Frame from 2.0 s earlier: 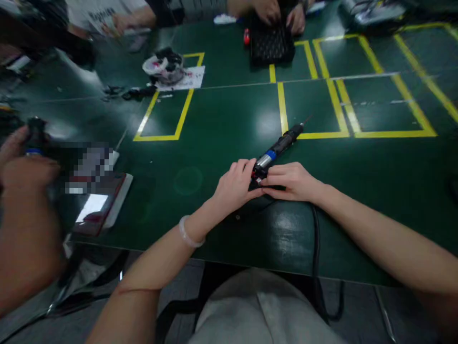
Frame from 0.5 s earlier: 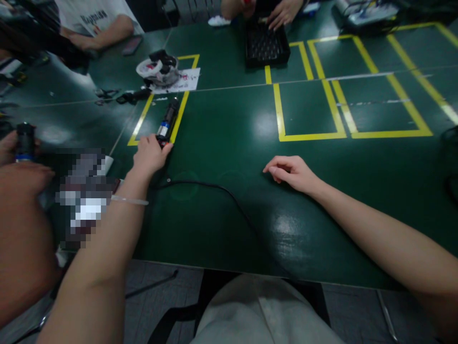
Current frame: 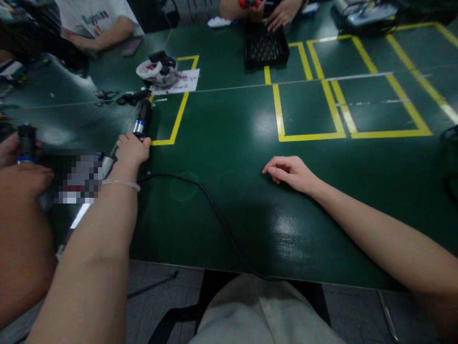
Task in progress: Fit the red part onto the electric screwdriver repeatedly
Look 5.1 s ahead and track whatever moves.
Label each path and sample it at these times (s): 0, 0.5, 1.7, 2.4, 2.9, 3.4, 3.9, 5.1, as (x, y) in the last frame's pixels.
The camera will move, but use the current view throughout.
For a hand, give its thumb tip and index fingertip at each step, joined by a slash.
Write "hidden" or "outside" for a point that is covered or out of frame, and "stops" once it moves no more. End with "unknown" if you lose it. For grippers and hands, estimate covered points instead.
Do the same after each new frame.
black and blue corded electric screwdriver: (142, 120) (140, 122) (252, 152) (272, 158) (272, 159) (272, 159) (231, 145) (143, 122)
left hand: (148, 137)/(132, 137) (150, 135)/(131, 137) (242, 176)/(236, 163) (258, 192)/(254, 166) (261, 197)/(254, 166) (262, 189)/(253, 168) (225, 172)/(216, 156) (157, 138)/(132, 138)
right hand: (267, 171)/(264, 175) (266, 172)/(263, 176) (258, 179)/(257, 173) (258, 186)/(263, 184) (260, 199)/(263, 194) (264, 181)/(268, 184) (265, 178)/(268, 179) (264, 176)/(267, 180)

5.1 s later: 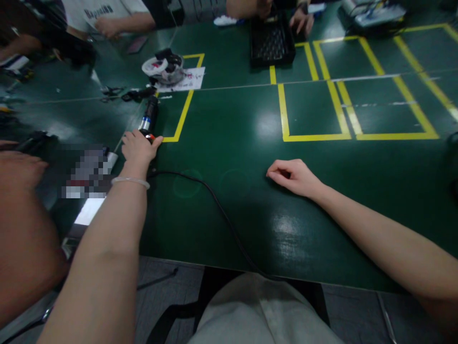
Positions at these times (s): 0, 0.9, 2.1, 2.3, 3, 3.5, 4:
black and blue corded electric screwdriver: (148, 118) (178, 124) (277, 155) (277, 155) (277, 158) (277, 158) (259, 151)
left hand: (162, 135)/(137, 134) (179, 141)/(170, 140) (266, 193)/(259, 165) (263, 193)/(259, 165) (266, 198)/(259, 166) (265, 187)/(259, 167) (249, 181)/(242, 163)
right hand: (269, 175)/(271, 180) (268, 175)/(270, 180) (261, 176)/(268, 177) (262, 175)/(269, 176) (265, 199)/(264, 192) (269, 187)/(265, 186) (273, 173)/(281, 182)

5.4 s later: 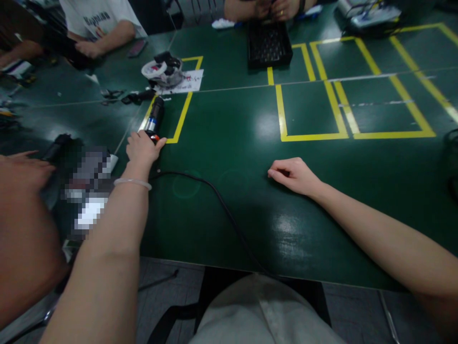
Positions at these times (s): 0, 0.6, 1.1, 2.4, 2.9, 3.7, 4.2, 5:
black and blue corded electric screwdriver: (154, 119) (153, 119) (178, 125) (275, 157) (275, 159) (272, 158) (213, 135) (152, 122)
left hand: (165, 138)/(143, 135) (152, 132)/(143, 135) (177, 140)/(170, 139) (265, 197)/(258, 167) (266, 199)/(257, 167) (258, 188)/(252, 166) (209, 160)/(199, 148) (160, 144)/(143, 138)
right hand: (268, 173)/(274, 180) (268, 173)/(273, 181) (267, 172)/(272, 180) (262, 182)/(266, 182) (263, 196)/(265, 195) (267, 179)/(272, 184) (267, 178)/(270, 183) (266, 178)/(269, 183)

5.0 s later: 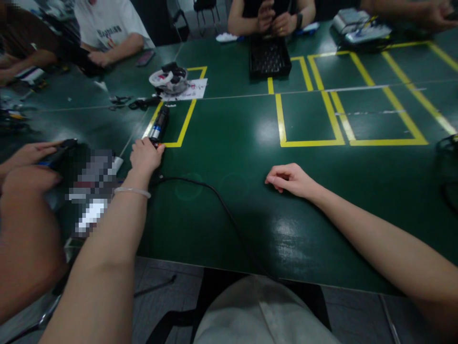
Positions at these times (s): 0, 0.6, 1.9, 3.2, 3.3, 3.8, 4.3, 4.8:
black and blue corded electric screwdriver: (158, 127) (157, 127) (212, 138) (275, 159) (275, 159) (275, 160) (259, 155) (193, 134)
left hand: (164, 147)/(148, 142) (159, 143)/(147, 143) (207, 156)/(201, 152) (263, 194)/(258, 168) (266, 198)/(257, 169) (265, 189)/(256, 169) (248, 182)/(243, 165) (193, 157)/(182, 150)
right hand: (266, 181)/(269, 186) (266, 181)/(268, 186) (263, 182)/(267, 182) (265, 189)/(263, 188) (265, 191)/(263, 190) (265, 193)/(264, 191) (270, 179)/(268, 183) (269, 180)/(269, 185)

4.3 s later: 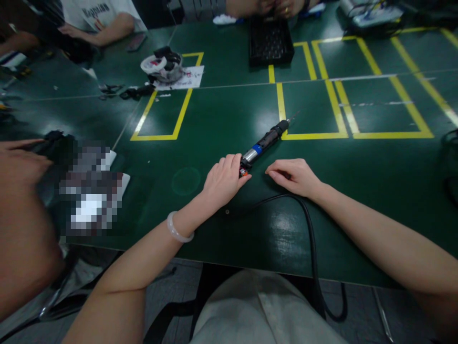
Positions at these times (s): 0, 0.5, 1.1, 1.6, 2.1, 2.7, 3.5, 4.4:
black and blue corded electric screwdriver: (258, 148) (189, 126) (150, 117) (149, 118) (175, 123) (247, 143) (276, 155) (276, 155)
left hand: (247, 176)/(241, 158) (189, 151)/(177, 143) (156, 135)/(139, 134) (157, 130)/(140, 133) (174, 140)/(167, 140) (238, 166)/(231, 154) (261, 186)/(256, 161) (265, 186)/(256, 162)
right hand: (270, 174)/(268, 178) (268, 174)/(268, 179) (267, 174)/(267, 179) (266, 175)/(266, 180) (265, 175)/(265, 180) (263, 175)/(259, 170) (261, 184)/(263, 180) (262, 188)/(259, 187)

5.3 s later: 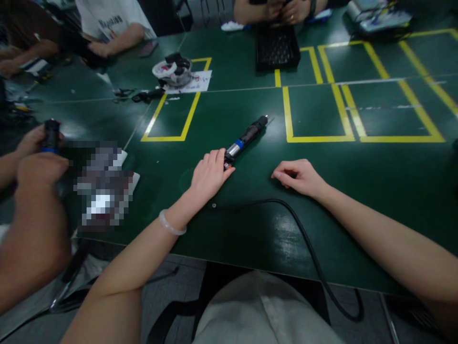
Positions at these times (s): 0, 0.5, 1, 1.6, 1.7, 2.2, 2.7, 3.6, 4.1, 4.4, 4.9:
black and blue corded electric screwdriver: (241, 142) (174, 124) (158, 122) (160, 122) (163, 122) (200, 128) (261, 149) (284, 159) (284, 159) (284, 159) (281, 157)
left hand: (231, 168)/(224, 151) (178, 145)/(165, 140) (170, 142)/(150, 138) (157, 134)/(149, 137) (161, 134)/(153, 138) (197, 145)/(190, 142) (252, 171)/(246, 161) (271, 196)/(265, 164) (271, 194)/(265, 164) (269, 189)/(264, 164) (267, 184)/(260, 164)
right hand: (273, 176)/(275, 181) (272, 175)/(274, 181) (272, 176)/(273, 181) (271, 175)/(272, 181) (270, 175)/(272, 181) (269, 174)/(274, 183) (268, 176)/(267, 173) (270, 188)/(269, 189) (270, 192)/(270, 194) (270, 192)/(270, 192) (276, 181)/(279, 185)

